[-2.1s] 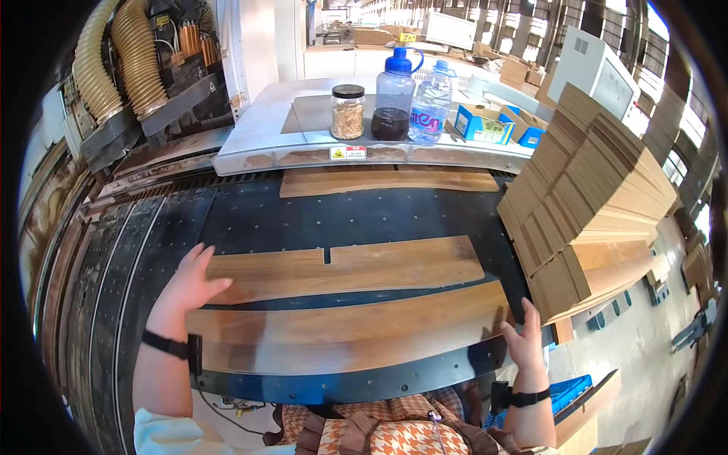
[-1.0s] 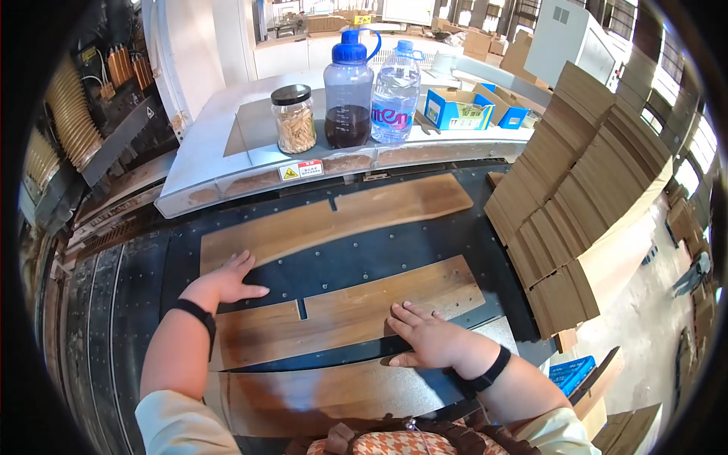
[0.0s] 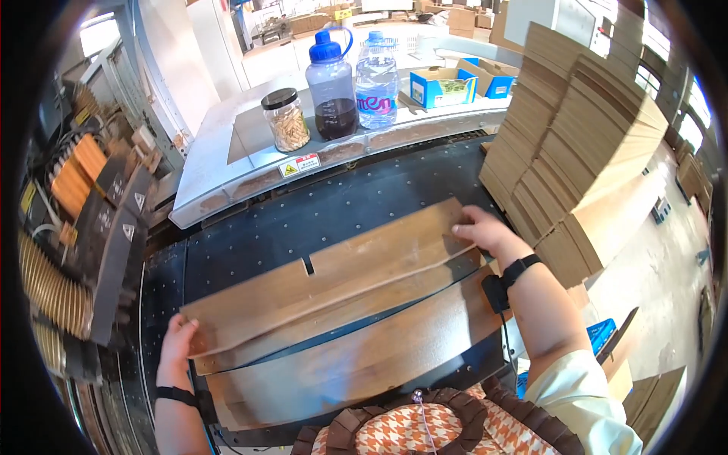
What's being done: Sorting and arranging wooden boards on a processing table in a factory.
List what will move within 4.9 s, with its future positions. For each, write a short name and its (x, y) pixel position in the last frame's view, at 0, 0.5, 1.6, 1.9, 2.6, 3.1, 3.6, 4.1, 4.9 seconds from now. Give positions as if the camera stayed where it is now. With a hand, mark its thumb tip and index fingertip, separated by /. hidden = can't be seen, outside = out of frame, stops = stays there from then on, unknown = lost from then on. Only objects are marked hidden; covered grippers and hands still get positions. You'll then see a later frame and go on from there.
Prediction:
notched wooden board: (326, 279) (326, 301) stops
plain wooden board: (358, 364) (378, 362) (285, 260) (292, 231) (277, 225) (270, 208) (272, 208) (275, 203) (187, 244)
left hand: (194, 323)/(186, 313) (218, 400)/(196, 387) (175, 296)/(173, 297) (198, 263)/(193, 265) (289, 245)/(284, 223) (264, 225)/(253, 221) (261, 230)/(250, 222) (261, 228)/(251, 220) (289, 406)/(262, 365)
right hand: (455, 230)/(461, 214) (509, 272)/(527, 247) (432, 200)/(438, 187) (403, 189)/(407, 175) (472, 362)/(470, 335) (474, 362)/(473, 337) (462, 373)/(469, 341) (460, 368)/(469, 337) (454, 363)/(463, 336)

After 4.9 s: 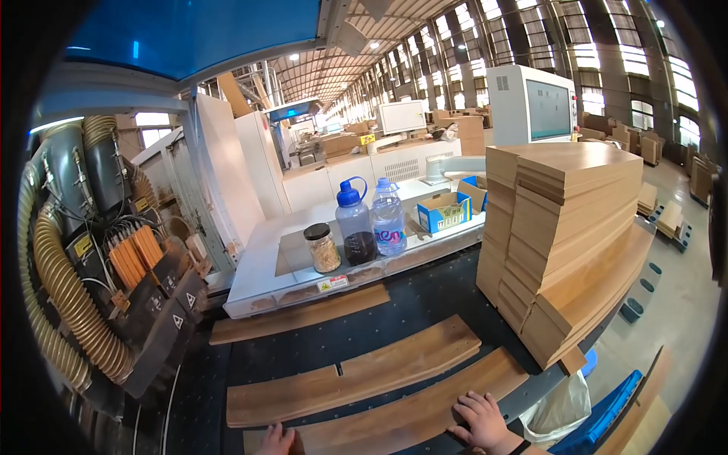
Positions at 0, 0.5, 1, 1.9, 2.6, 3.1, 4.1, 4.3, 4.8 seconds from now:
notched wooden board: (353, 379) (353, 379) (353, 379) (346, 379) (350, 375) (349, 371) (361, 387) stops
notched wooden board: hidden hidden hidden hidden (352, 391) (354, 391) (350, 356) (356, 381) (353, 367)
plain wooden board: (387, 423) (388, 433) (390, 434) (376, 441) stops
left hand: outside/(289, 426) (278, 454)/(250, 436) (266, 454)/(249, 437) (237, 416)/(223, 407) (212, 388)/(211, 388) (202, 389)/(211, 390) (218, 384)/(215, 381) (234, 400)/(225, 398) (222, 386)/(220, 384)
right hand: (452, 429)/(459, 407) (484, 403)/(495, 383) (514, 387)/(527, 370) (467, 355)/(481, 334) (475, 325)/(483, 308) (470, 323)/(471, 320) (465, 312)/(476, 298) (461, 336)/(472, 323) (465, 324)/(476, 308)

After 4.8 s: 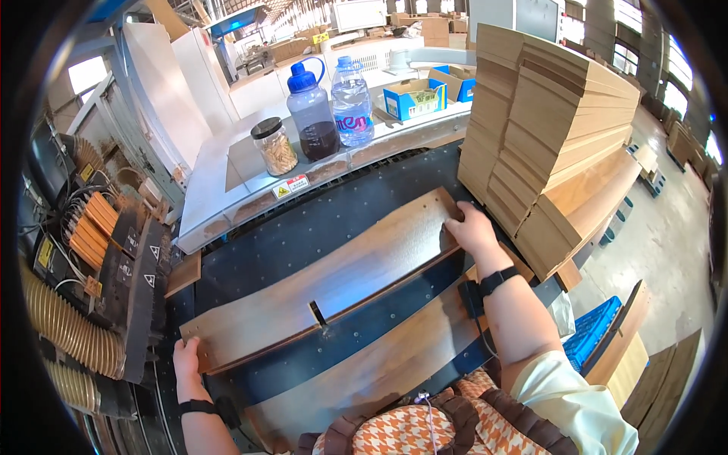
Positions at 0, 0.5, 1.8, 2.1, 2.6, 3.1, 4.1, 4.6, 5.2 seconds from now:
notched wooden board: (347, 311) hidden hidden hidden hidden (392, 331) (398, 362) (359, 380) hidden
notched wooden board: (328, 287) (331, 301) (355, 319) (395, 361) (380, 376) (376, 372) (393, 388) (362, 399) (645, 199)
left hand: (197, 341)/(195, 339) (206, 346)/(202, 350) (207, 354)/(205, 350) (237, 394)/(229, 382) (215, 399)/(204, 397) (160, 392)/(175, 387) (179, 421)/(187, 409) (173, 425)/(184, 411) (321, 311)/(309, 262)
right hand: (450, 224)/(460, 206) (444, 231)/(454, 219) (487, 247)/(500, 232) (522, 302)/(534, 283) (493, 337)/(504, 312) (501, 299)/(519, 268) (505, 306)/(529, 253) (426, 368)/(422, 345) (604, 379)/(620, 367)

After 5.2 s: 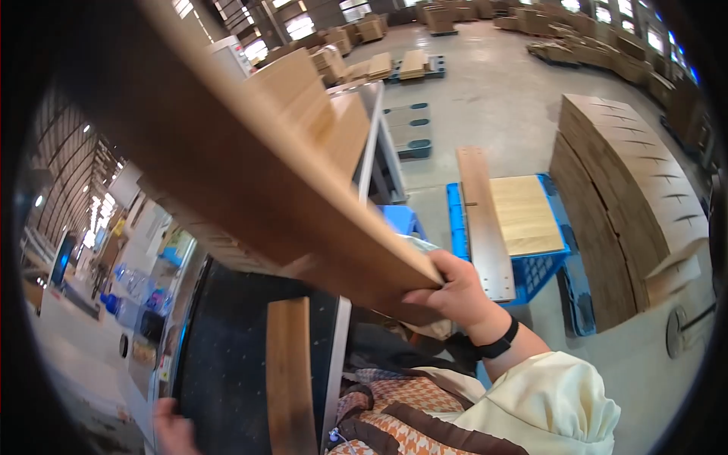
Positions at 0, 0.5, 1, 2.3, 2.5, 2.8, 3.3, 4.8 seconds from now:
notched wooden board: (245, 182) (482, 200) (479, 204) (479, 209) (480, 211) (473, 207) (469, 208) (466, 209)
left hand: (179, 417)/(163, 399) (307, 391)/(280, 356) unknown
right hand: (405, 298)/(419, 269) (499, 262)/(500, 259) (499, 237)/(502, 246) (514, 260)/(517, 262) (516, 262)/(516, 265) (496, 266)/(518, 245) (485, 279)/(510, 248) (476, 283)/(493, 254)

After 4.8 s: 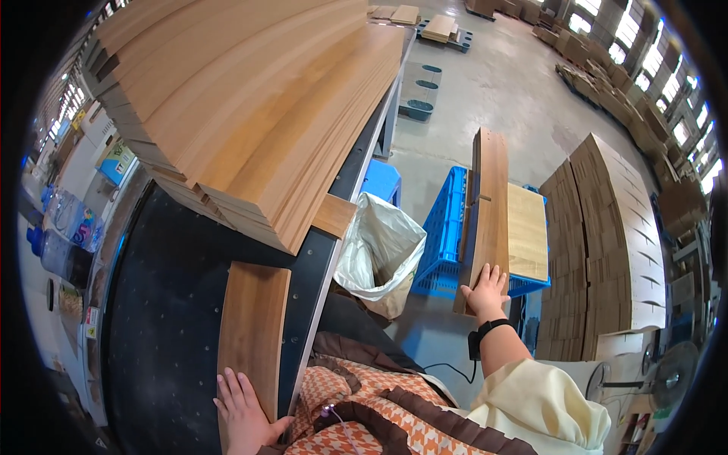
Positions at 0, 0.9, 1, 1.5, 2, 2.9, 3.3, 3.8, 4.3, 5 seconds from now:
notched wooden board: (491, 214) (453, 303) stops
plain wooden board: (250, 358) (242, 431) (237, 431) (234, 411) (236, 407) stops
left hand: (289, 424)/(234, 376) outside outside outside outside stops
right hand: (463, 290)/(489, 265) (280, 410)/(247, 393) (275, 407)/(243, 391) (274, 386)/(253, 374) (257, 337)/(244, 325) (156, 103)/(171, 30) (132, 52)/outside unknown

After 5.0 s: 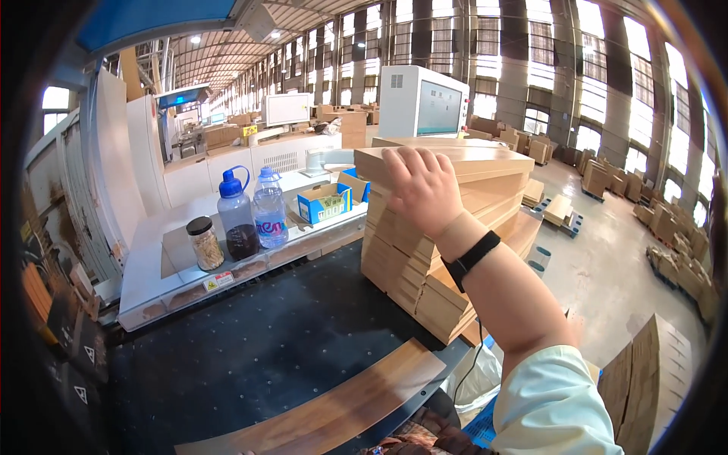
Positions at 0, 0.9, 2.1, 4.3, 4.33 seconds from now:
bundle of plain wooden boards: (449, 163) (401, 205) (330, 426) (282, 410) (282, 410)
left hand: outside (166, 216)/(189, 212) outside outside outside
right hand: (398, 186)/(394, 157) (282, 255)/(249, 224) (379, 452)/(361, 438) (403, 368)/(402, 356) (403, 368)/(402, 356)

